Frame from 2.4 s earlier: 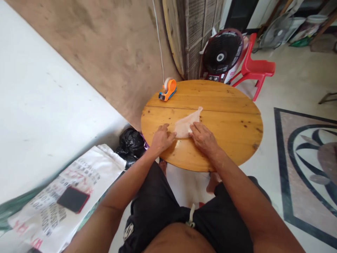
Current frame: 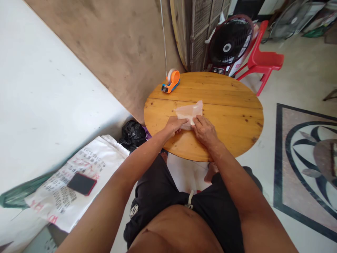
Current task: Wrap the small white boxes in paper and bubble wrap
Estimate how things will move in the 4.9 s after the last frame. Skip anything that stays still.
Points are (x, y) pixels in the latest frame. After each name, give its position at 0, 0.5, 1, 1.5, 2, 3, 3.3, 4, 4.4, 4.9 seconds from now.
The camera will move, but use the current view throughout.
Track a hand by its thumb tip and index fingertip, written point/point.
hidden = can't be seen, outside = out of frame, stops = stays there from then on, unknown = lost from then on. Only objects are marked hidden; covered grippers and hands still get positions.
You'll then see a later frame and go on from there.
translucent bubble wrap sheet: (190, 114) (190, 108) (193, 108) (196, 108) (195, 107) (195, 108) (194, 108) (195, 109) stops
left hand: (187, 120)/(183, 123) (188, 119)/(186, 121) (190, 117)/(191, 119) (194, 117)/(194, 120) (196, 116)/(196, 120) (194, 123)/(198, 120) (195, 124)/(199, 120) stops
right hand: (192, 126)/(192, 118) (193, 126)/(192, 118) (193, 125)/(192, 119) (195, 124)/(193, 121) (196, 126)/(192, 120) (198, 128)/(192, 122) (199, 127)/(193, 123) (201, 124)/(196, 122) (198, 122)/(195, 115) (195, 127)/(194, 116)

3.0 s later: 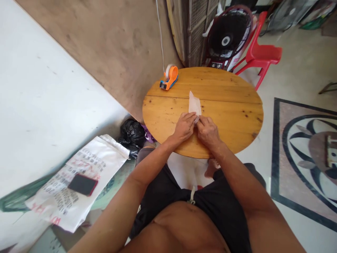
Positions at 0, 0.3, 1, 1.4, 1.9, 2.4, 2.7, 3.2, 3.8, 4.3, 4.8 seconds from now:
translucent bubble wrap sheet: (195, 105) (194, 106) (195, 107) (195, 106) (195, 109) (196, 112) (196, 112) (197, 114) stops
left hand: (194, 121)/(198, 118) (195, 121)/(199, 118) (196, 123)/(198, 118) (196, 122)/(198, 118) (197, 122)/(199, 119) (197, 125)/(198, 117) (198, 125)/(199, 119) (198, 121)/(199, 120) (199, 115)/(199, 116) (200, 121)/(200, 117) (198, 117)/(198, 113)
right hand: (198, 125)/(192, 120) (199, 125)/(193, 120) (201, 122)/(196, 120) (199, 119)/(195, 113) (195, 125)/(194, 114) (195, 127)/(194, 115) (195, 126)/(194, 116) (198, 126)/(196, 116) (196, 123)/(197, 110) (199, 123)/(196, 115) (200, 118)/(199, 111)

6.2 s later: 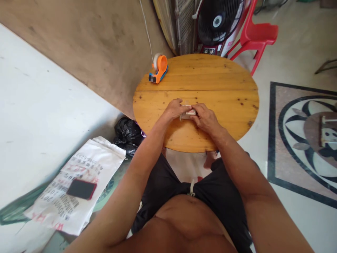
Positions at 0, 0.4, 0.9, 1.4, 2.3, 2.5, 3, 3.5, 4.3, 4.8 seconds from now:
translucent bubble wrap sheet: (188, 112) (189, 113) (192, 115) (194, 116) (194, 117) (191, 116) stops
left hand: (190, 108)/(183, 101) (192, 112)/(188, 111) (192, 119)/(189, 112) (193, 122)/(190, 114) (193, 122)/(191, 114) (193, 121)/(190, 111) (193, 120)/(192, 106) (194, 120)/(190, 110) stops
right hand: (192, 116)/(190, 108) (190, 118)/(190, 107) (199, 107)/(201, 99) (200, 112)/(198, 101) (195, 107)/(193, 108) (195, 108)/(192, 109) (194, 112)/(190, 113) (193, 116)/(189, 115) (195, 123)/(190, 117) (195, 126)/(189, 121)

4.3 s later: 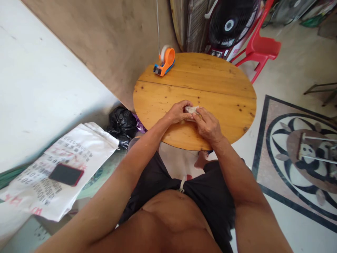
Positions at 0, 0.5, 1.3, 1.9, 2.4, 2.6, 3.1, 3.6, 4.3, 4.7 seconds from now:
right hand: (196, 121)/(191, 115) (195, 124)/(190, 118) (201, 117)/(203, 105) (195, 119)/(200, 102) (195, 116)/(195, 107) (195, 117)/(195, 113) (197, 115)/(194, 116) (202, 101)/(201, 101) (195, 97)/(194, 97) (195, 92)/(198, 95)

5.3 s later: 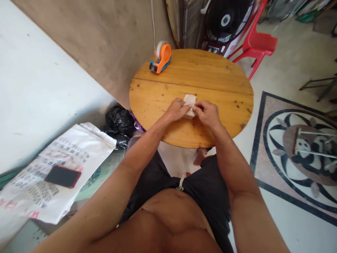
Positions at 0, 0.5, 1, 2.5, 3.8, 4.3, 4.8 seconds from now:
translucent bubble wrap sheet: (190, 105) (189, 106) (189, 106) (183, 105) (183, 108) (181, 107) (180, 103)
left hand: (190, 106)/(187, 111) (180, 105)/(182, 105) (184, 103)/(182, 106) (174, 105)/(173, 101) (182, 118)/(179, 104) (175, 118)/(172, 111) (188, 119)/(189, 116)

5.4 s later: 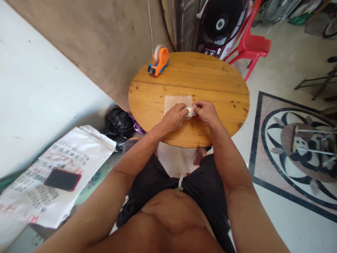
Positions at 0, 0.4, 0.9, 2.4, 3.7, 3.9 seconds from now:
left hand: (183, 116)/(187, 115) (183, 118)/(187, 117) (182, 120)/(190, 110) (182, 121)/(191, 111) (186, 121)/(189, 112) (186, 117)/(189, 108)
right hand: (194, 108)/(192, 107) (202, 111)/(201, 107) (196, 111)/(194, 109) (196, 111)/(196, 112) (189, 121)/(187, 108) (190, 116)/(188, 107)

